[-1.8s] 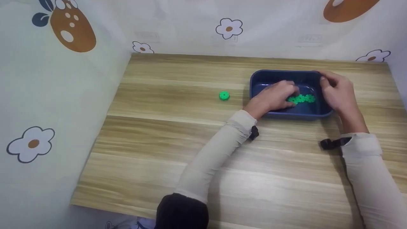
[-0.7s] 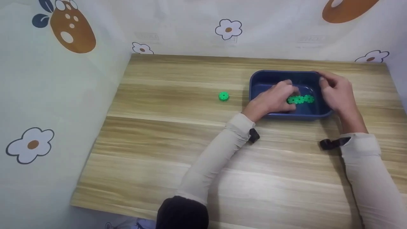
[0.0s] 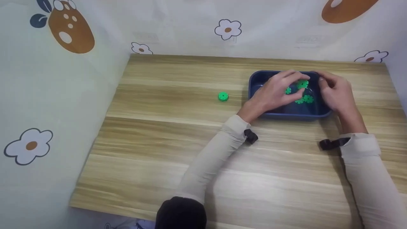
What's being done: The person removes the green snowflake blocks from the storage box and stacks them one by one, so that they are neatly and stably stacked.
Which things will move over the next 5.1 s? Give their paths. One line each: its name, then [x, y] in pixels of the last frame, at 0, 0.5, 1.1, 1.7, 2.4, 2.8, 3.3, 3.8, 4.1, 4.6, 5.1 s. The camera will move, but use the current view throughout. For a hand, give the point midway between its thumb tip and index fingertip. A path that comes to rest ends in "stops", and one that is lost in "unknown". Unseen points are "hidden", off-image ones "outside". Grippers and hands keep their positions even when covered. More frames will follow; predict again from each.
green snowflake block: [303, 83] [298, 79] [273, 80] [253, 82] [234, 86] [224, 91] [224, 95] stops
left hand: [304, 87] [298, 82] [274, 83] [253, 84] [233, 89] [225, 94] [223, 98] [223, 99] [223, 100] [224, 100] [224, 92]

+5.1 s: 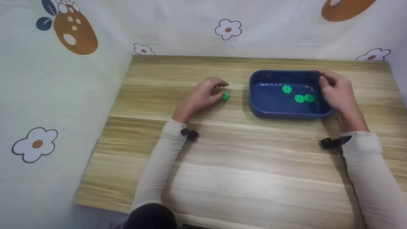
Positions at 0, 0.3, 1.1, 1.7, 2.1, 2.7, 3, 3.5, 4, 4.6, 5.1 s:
green snowflake block: [287, 89] [287, 89] [287, 89] [287, 89] [287, 89] [287, 90] [286, 91] [285, 92] [286, 94] [287, 96] [297, 81]
left hand: [225, 91] [227, 87] [255, 84] [278, 83] [292, 83] [290, 92] [288, 95] [287, 96] [287, 98] [289, 100] [300, 84]

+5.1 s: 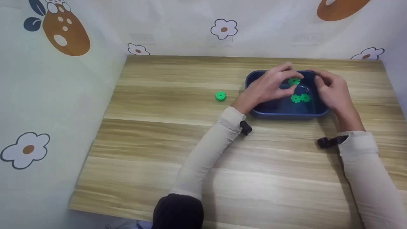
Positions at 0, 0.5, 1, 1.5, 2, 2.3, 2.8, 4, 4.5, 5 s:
green snowflake block: [294, 81] [278, 82] [260, 83] [241, 85] [222, 90] [221, 93] stops
left hand: [297, 84] [280, 85] [261, 87] [242, 88] [223, 93] [222, 97] [221, 98] [222, 99] [223, 99] [225, 96]

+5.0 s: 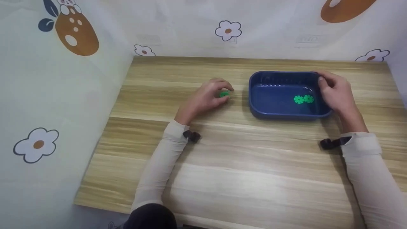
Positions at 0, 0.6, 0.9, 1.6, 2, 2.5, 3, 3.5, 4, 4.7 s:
green snowflake block: [299, 100] [299, 100] [299, 100] [299, 100] [299, 100] [300, 101] [298, 101] [301, 96] [303, 84] [266, 77]
left hand: [228, 96] [252, 90] [266, 94] [301, 96] [305, 101] [301, 105] [300, 104] [303, 98] [305, 86] [266, 79]

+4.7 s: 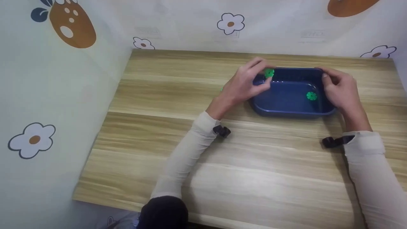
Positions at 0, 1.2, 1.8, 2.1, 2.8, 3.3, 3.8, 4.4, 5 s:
green snowflake block: [269, 73] [237, 83] [226, 88] stops
left hand: [270, 75] [237, 86] [226, 91] [225, 92] [225, 94] [225, 94] [226, 94] [227, 92] [243, 83]

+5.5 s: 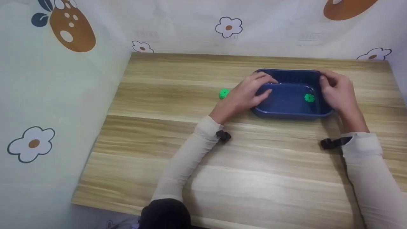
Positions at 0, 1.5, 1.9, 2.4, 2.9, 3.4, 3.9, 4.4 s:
green snowflake block: [309, 97] [310, 99] [307, 101] [304, 102] [305, 100] [304, 93] [297, 86] [284, 84]
left hand: [271, 89] [311, 103] [308, 107] [306, 106] [306, 103] [308, 96] [300, 90] [287, 88]

